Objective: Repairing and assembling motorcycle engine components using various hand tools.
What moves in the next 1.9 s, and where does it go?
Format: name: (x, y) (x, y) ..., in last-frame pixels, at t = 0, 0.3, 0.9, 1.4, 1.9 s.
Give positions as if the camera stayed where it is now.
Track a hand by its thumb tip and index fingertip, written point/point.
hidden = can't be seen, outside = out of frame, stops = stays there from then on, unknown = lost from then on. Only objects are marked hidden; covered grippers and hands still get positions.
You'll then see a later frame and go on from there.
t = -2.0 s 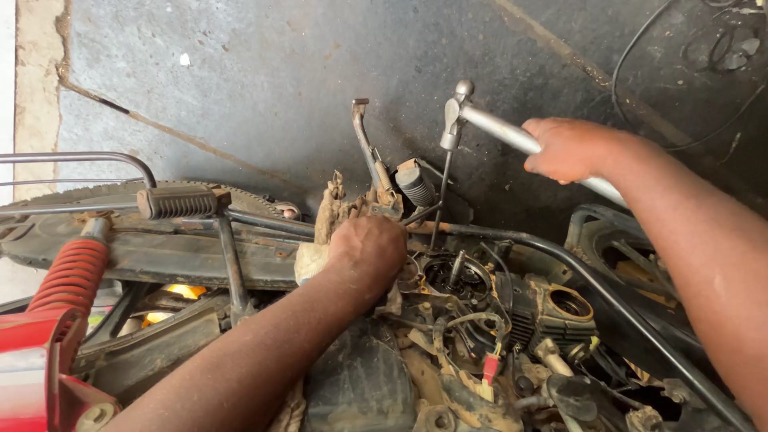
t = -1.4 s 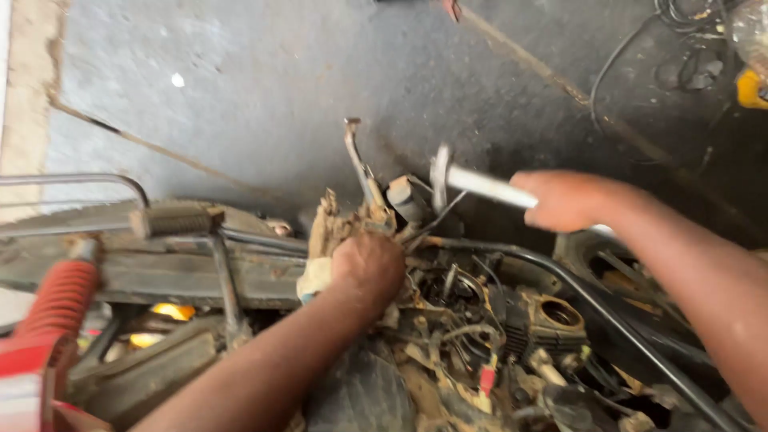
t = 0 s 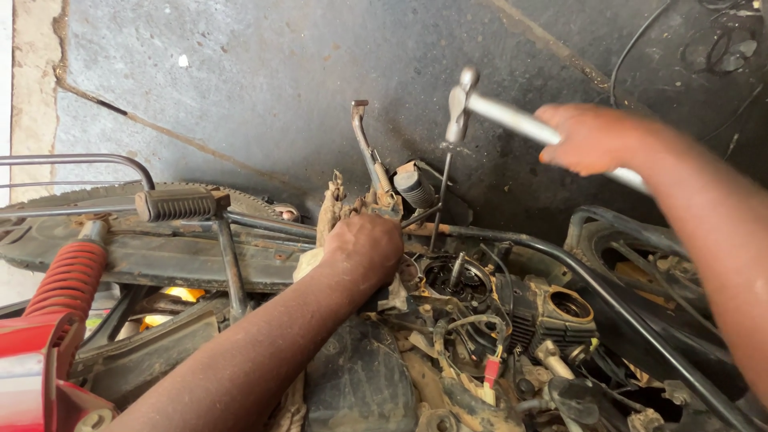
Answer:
ball-peen hammer with silver handle: (530, 127) (579, 70) (553, 105) (602, 68) (558, 129)
T-handle socket wrench: (437, 208) (434, 205) (431, 209) (437, 217) (437, 228)
right hand: (544, 157)/(540, 132) (557, 105)/(563, 75) (554, 144)/(550, 115) (570, 96)/(578, 61) (557, 161)/(553, 136)

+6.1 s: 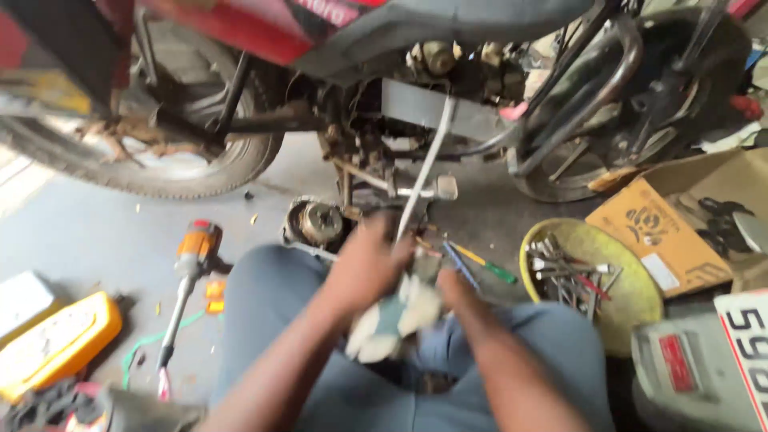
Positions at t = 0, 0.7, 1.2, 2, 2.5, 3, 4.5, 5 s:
green and white striped rag: (391, 319) (391, 336) (404, 324) (354, 285) (389, 295) (397, 302) (396, 307) (384, 317)
gear shift shaft with spring and arm: hidden hidden (402, 226) (407, 237) (426, 215) (433, 221) (389, 218) (382, 234)
left hand: (406, 218)/(395, 206) (407, 302)/(400, 301) (404, 308)/(410, 299) (363, 242)/(357, 243) (403, 247)/(422, 227) (391, 250)/(412, 232) (396, 243)/(410, 241) (390, 253)/(393, 250)
right hand: (423, 281)/(435, 273) (482, 233)/(485, 232) (422, 239)/(424, 234) (436, 262)/(438, 255) (445, 262)/(449, 252) (444, 264)/(450, 253) (418, 263)/(422, 252) (403, 272)/(408, 256)

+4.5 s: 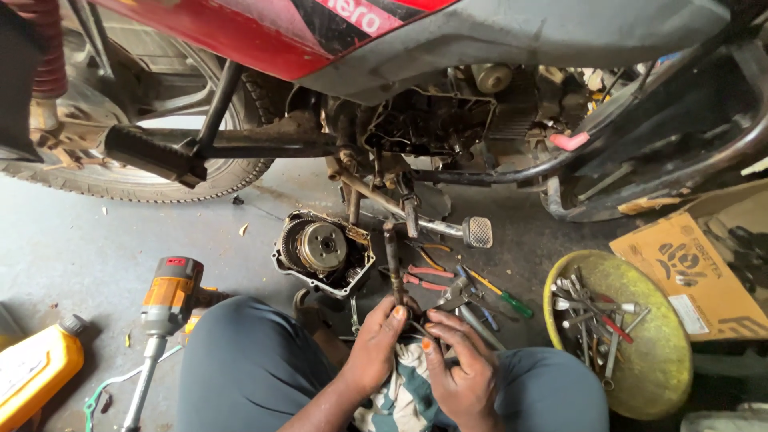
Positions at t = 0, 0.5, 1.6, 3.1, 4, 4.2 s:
green and white striped rag: (400, 391) (384, 399) (372, 402) (375, 394) (359, 408) (357, 409)
gear shift shaft with spring and arm: (396, 278) (386, 296) (414, 301) (417, 285) (428, 329) (428, 324)
left hand: (403, 310)/(418, 305) (394, 318)/(398, 311) (409, 323)/(394, 326) (405, 318)/(407, 325) (410, 375)/(422, 345) (414, 369)/(429, 347)
right hand: (429, 340)/(433, 326) (410, 348)/(417, 330) (404, 356)/(412, 332) (428, 373)/(429, 336) (457, 391)/(446, 360) (458, 384)/(448, 352)

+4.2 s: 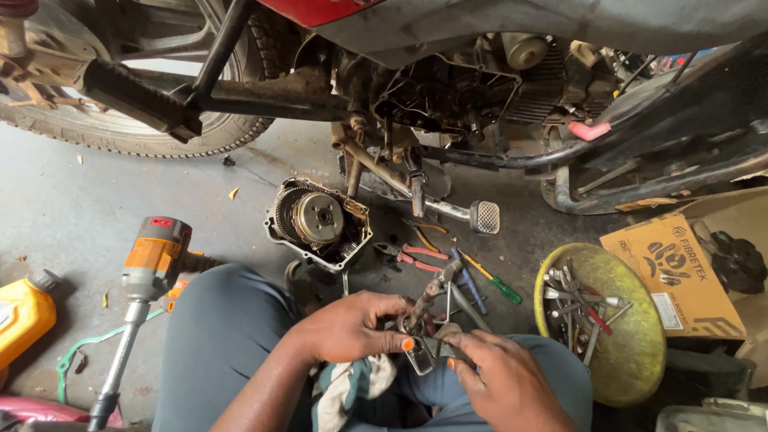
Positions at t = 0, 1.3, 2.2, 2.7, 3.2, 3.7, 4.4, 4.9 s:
green and white striped rag: (350, 386) (393, 394) (391, 397) (399, 382) (392, 383) (401, 391) (392, 379) (391, 390)
gear shift shaft with spring and arm: (427, 302) (439, 293) (457, 294) (448, 302) (462, 280) (452, 305) (453, 284) (467, 313)
left hand: (412, 348)/(428, 326) (424, 333)/(426, 285) (432, 336)/(426, 280) (421, 308)/(432, 291) (422, 317)/(440, 287) (432, 330)/(430, 289) (412, 308)/(423, 288) (428, 323)/(426, 299)
right hand: (454, 364)/(445, 332) (445, 345)/(447, 319) (441, 347)/(443, 323) (440, 345)/(449, 317) (436, 345)/(435, 327) (437, 346)/(446, 321) (425, 348)/(425, 334) (423, 345)/(417, 333)

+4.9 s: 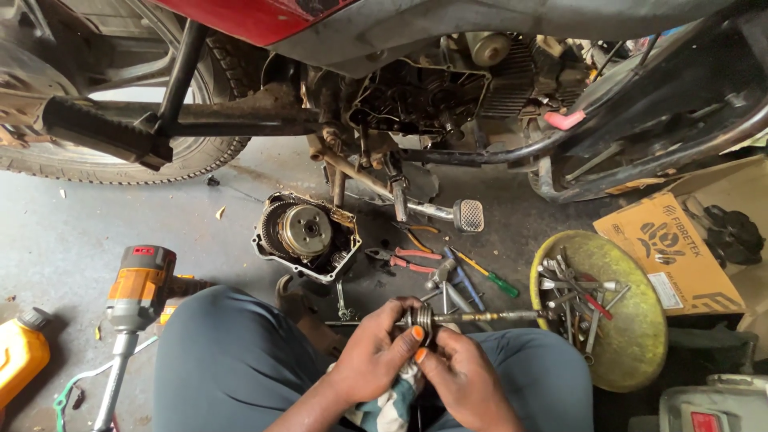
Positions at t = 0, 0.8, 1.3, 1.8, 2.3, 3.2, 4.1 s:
gear shift shaft with spring and arm: (461, 318) (452, 294) (455, 298) (463, 313) (465, 316) (446, 305) (452, 306)
left hand: (421, 333)/(419, 308) (394, 303)/(415, 293) (402, 305)/(422, 289) (406, 311)/(422, 290) (407, 313)/(423, 292) (417, 315)/(420, 304) (420, 317)/(423, 312)
right hand: (420, 354)/(413, 342) (423, 347)/(433, 332) (408, 349)/(422, 336) (409, 352)/(418, 317) (415, 353)/(414, 321) (398, 351)/(407, 323) (417, 361)/(417, 335)

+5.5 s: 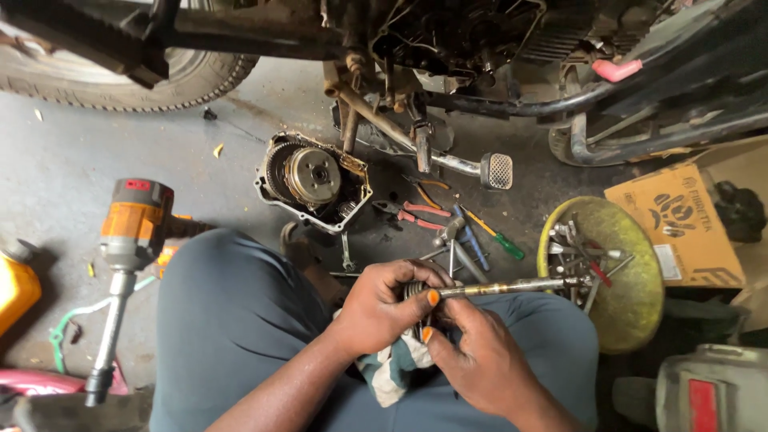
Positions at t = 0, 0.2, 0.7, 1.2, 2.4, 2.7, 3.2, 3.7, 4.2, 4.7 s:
green and white striped rag: (394, 366) (384, 358) (387, 348) (348, 315) hidden hidden hidden (386, 342) stops
gear shift shaft with spring and arm: (473, 290) (457, 268) (421, 243) (298, 191) (383, 178) (363, 171) (379, 197) (395, 199) (391, 207) (394, 213)
red-handled pliers: (412, 214) (412, 214) (412, 214) (412, 214) (397, 228) (396, 234) (502, 258) (423, 311) (429, 318) (418, 325)
left hand: (434, 298)/(440, 290) (413, 280)/(424, 275) (366, 251)/(423, 241) (312, 220)/(356, 223) (324, 198)/(355, 190) (313, 194)/(362, 198) (312, 205)/(340, 187) (340, 221)/(346, 204) (336, 235)/(346, 207) (353, 219)/(344, 209)
right hand: (428, 333)/(427, 308) (415, 353)/(435, 293) (422, 317)/(434, 280) (401, 323)/(385, 277) (389, 237)/(408, 214) (399, 238)/(410, 233) (505, 275)/(472, 258) (423, 320)/(421, 324) (438, 350)/(430, 333) (430, 363)/(424, 328)

